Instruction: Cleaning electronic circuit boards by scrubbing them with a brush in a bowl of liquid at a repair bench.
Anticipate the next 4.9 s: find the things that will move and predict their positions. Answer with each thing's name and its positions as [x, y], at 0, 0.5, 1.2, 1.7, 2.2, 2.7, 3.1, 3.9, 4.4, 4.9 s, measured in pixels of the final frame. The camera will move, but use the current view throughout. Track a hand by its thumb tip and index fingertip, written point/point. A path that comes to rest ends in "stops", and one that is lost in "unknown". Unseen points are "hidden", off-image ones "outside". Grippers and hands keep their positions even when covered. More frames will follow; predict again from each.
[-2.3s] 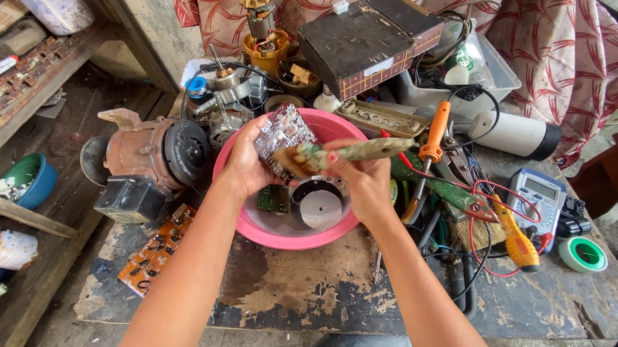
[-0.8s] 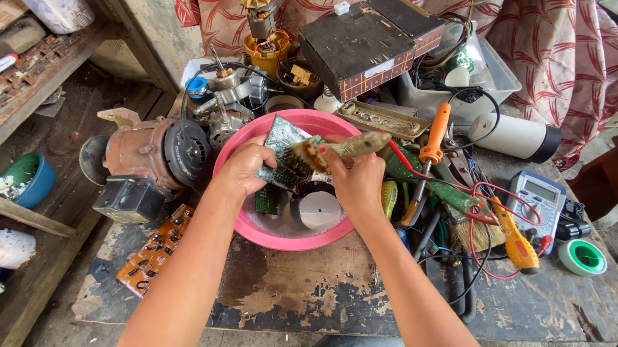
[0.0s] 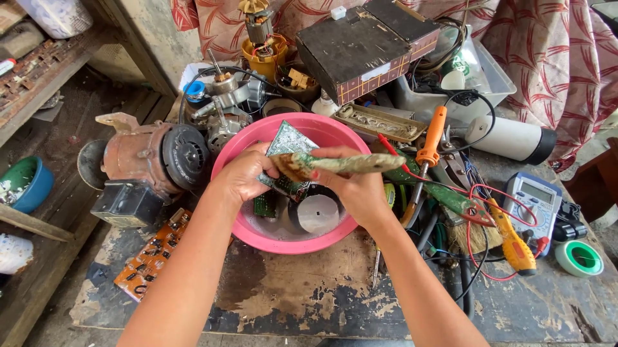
paintbrush with worn green handle: [333, 165] [342, 155] [321, 175] [319, 176] [322, 166] [337, 162] [335, 170] [331, 166] [332, 168] [340, 162]
wide green and brown circuit board: [290, 156] [297, 162] [285, 154] [287, 155] [293, 152] [293, 153] [293, 156] [293, 168] [283, 147] [287, 148]
left hand: [279, 177]/[290, 142] [276, 178]/[283, 146] [273, 138]/[274, 136] [283, 140]/[279, 137] [284, 136]/[286, 135] [280, 140]/[284, 139] [275, 143]/[281, 142] [283, 135]/[294, 144] [253, 131]/[261, 135] [263, 131]/[268, 134]
right hand: [310, 173]/[314, 150] [322, 158]/[324, 139] [301, 180]/[298, 165] [297, 186]/[296, 169] [308, 174]/[314, 152] [317, 166]/[328, 150] [312, 174]/[331, 159] [319, 170]/[321, 152] [315, 172]/[320, 155] [321, 164]/[328, 148]

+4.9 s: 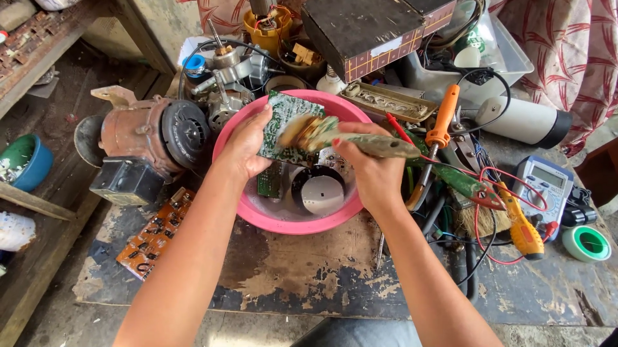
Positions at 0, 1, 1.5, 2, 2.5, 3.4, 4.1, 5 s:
paintbrush with worn green handle: [346, 141] [352, 138] [346, 147] [343, 152] [350, 140] [356, 138] [358, 138] [362, 137]
wide green and brown circuit board: [290, 127] [284, 122] [278, 122] [279, 124] [288, 128] [160, 171] [190, 203] [181, 223]
left hand: [265, 109]/[269, 112] [250, 110]/[259, 118] [249, 113]/[258, 117] [246, 115]/[253, 118] [269, 116]/[272, 115] [168, 194]/[176, 176] [179, 243]/[202, 204] [291, 149]/[277, 121]
right hand: [326, 143]/[334, 126] [335, 138]/[343, 123] [324, 147]/[331, 130] [327, 159]/[333, 139] [336, 142]/[342, 125] [346, 133]/[353, 126] [346, 135]/[350, 129] [344, 134]/[351, 123]

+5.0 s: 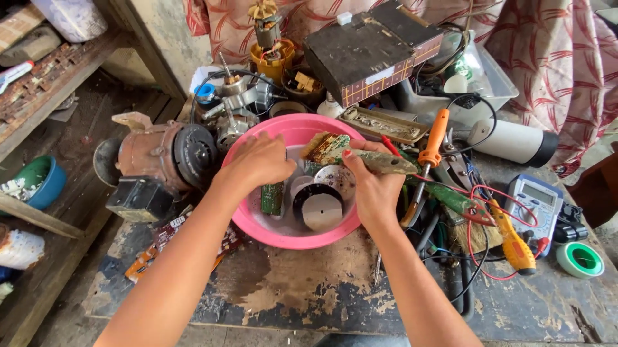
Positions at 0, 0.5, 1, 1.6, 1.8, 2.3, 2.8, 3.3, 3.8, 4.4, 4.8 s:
narrow green and brown circuit board: [272, 190] [302, 196] [297, 179] [291, 158] [290, 153] [287, 139] [293, 141] [300, 143] [302, 137] [301, 145] [286, 140]
left hand: [293, 168]/[280, 142] [302, 171]/[294, 161] [340, 207]/[334, 163] [305, 153]/[290, 149] [332, 205]/[320, 142] [290, 151]/[288, 127] [330, 193]/[314, 131] [327, 154]/[312, 137] [316, 165]/[301, 145] [301, 160]/[284, 147] [290, 144]/[283, 140]
right hand: [341, 154]/[347, 144] [353, 148]/[357, 137] [360, 144]/[366, 134] [353, 147]/[352, 137] [343, 148]/[342, 138] [343, 152]/[341, 144] [343, 149]/[342, 138] [349, 149]/[350, 138] [355, 147]/[354, 141] stops

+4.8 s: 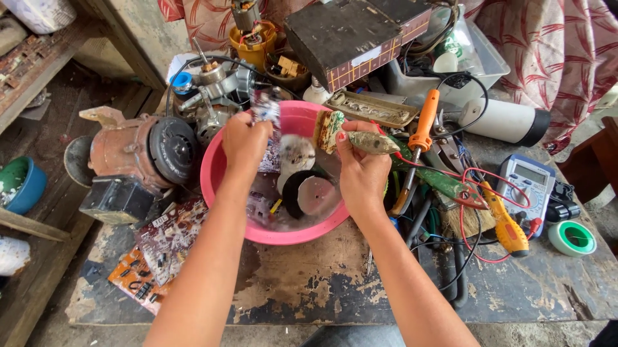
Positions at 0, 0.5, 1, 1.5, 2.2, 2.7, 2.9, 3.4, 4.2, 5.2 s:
paintbrush with worn green handle: [352, 137] [351, 136] [346, 140] [328, 117] [316, 129] [312, 139] [325, 129] [324, 129] [302, 153] [305, 149]
narrow green and brown circuit board: [267, 130] [299, 123] [227, 109] [271, 113] [277, 127] [280, 139] [283, 147] [281, 148] [281, 143] [280, 140]
round white circuit board: [295, 154] [276, 145] [262, 139] [263, 144] [286, 191] stops
black disc with silver centre: [309, 195] [317, 193] [288, 192] [288, 192] hidden hidden hidden hidden hidden hidden
left hand: [275, 134]/[268, 130] [317, 210]/[312, 165] [261, 143]/[254, 125] [263, 150]/[259, 127] [268, 130]/[278, 130] [261, 125]/[270, 144] [279, 121]/[288, 142] [276, 127]/[285, 143] [268, 130]/[275, 152] [267, 125]/[277, 149]
right hand: [345, 133]/[345, 128] [345, 134]/[343, 129] [339, 136]/[336, 137] [331, 114]/[324, 113] [288, 139]/[293, 118] [288, 149]/[289, 131] [314, 128]/[312, 111] [316, 140]/[311, 117] [285, 159]/[281, 144] [283, 156]/[280, 140]

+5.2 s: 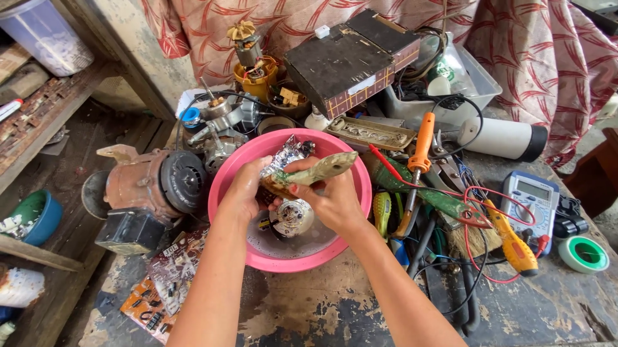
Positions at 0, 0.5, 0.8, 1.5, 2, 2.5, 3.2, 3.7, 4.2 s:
paintbrush with worn green handle: [307, 174] [317, 170] [335, 158] [328, 163] [330, 161] [331, 159] [343, 157] [339, 159] [336, 162]
narrow green and brown circuit board: [284, 166] [285, 167] [285, 173] [283, 170] [283, 176] [283, 177] stops
left hand: [271, 153]/[281, 175] [273, 152]/[285, 173] [280, 153]/[290, 174] [277, 153]/[285, 171] [277, 152]/[288, 172] [280, 152]/[291, 172] [284, 158]/[294, 179] [281, 154]/[292, 176] [278, 155]/[292, 175]
right hand: [287, 183]/[283, 168] [293, 178]/[291, 162] [314, 160]/[314, 146] [305, 171]/[303, 159] [307, 167]/[305, 154] [306, 162]/[306, 149] [317, 159]/[314, 147] [312, 161]/[313, 147] [307, 165]/[310, 151]

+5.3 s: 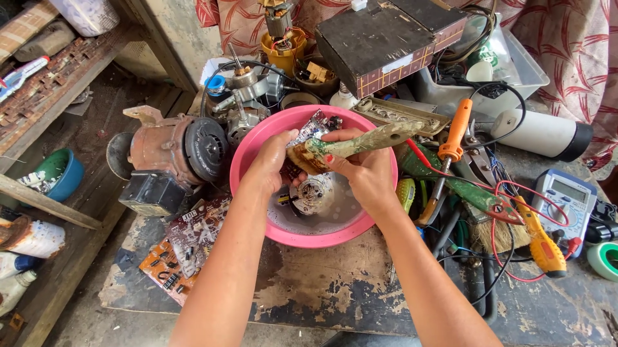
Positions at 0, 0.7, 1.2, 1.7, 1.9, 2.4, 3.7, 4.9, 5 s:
paintbrush with worn green handle: [351, 146] [382, 134] [385, 134] [382, 133] [361, 140] [358, 142] [376, 136] [357, 143] [364, 139]
narrow green and brown circuit board: [308, 145] [314, 154] [314, 155] [312, 154] [309, 147] [310, 148] [309, 157] [310, 148] [307, 151]
left hand: [296, 128]/[305, 150] [308, 135]/[309, 150] [312, 136]/[316, 153] [312, 134]/[316, 151] [296, 130]/[303, 152] [300, 131]/[309, 152] [309, 135]/[312, 154] [300, 130]/[308, 152] [304, 130]/[314, 153]
right hand: [323, 157]/[328, 138] [357, 132]/[358, 115] [360, 136]/[363, 119] [358, 133]/[359, 118] [327, 150]/[333, 129] [328, 151]/[332, 132] [351, 138]/[350, 124] [327, 154]/[332, 136] [336, 145]/[339, 128]

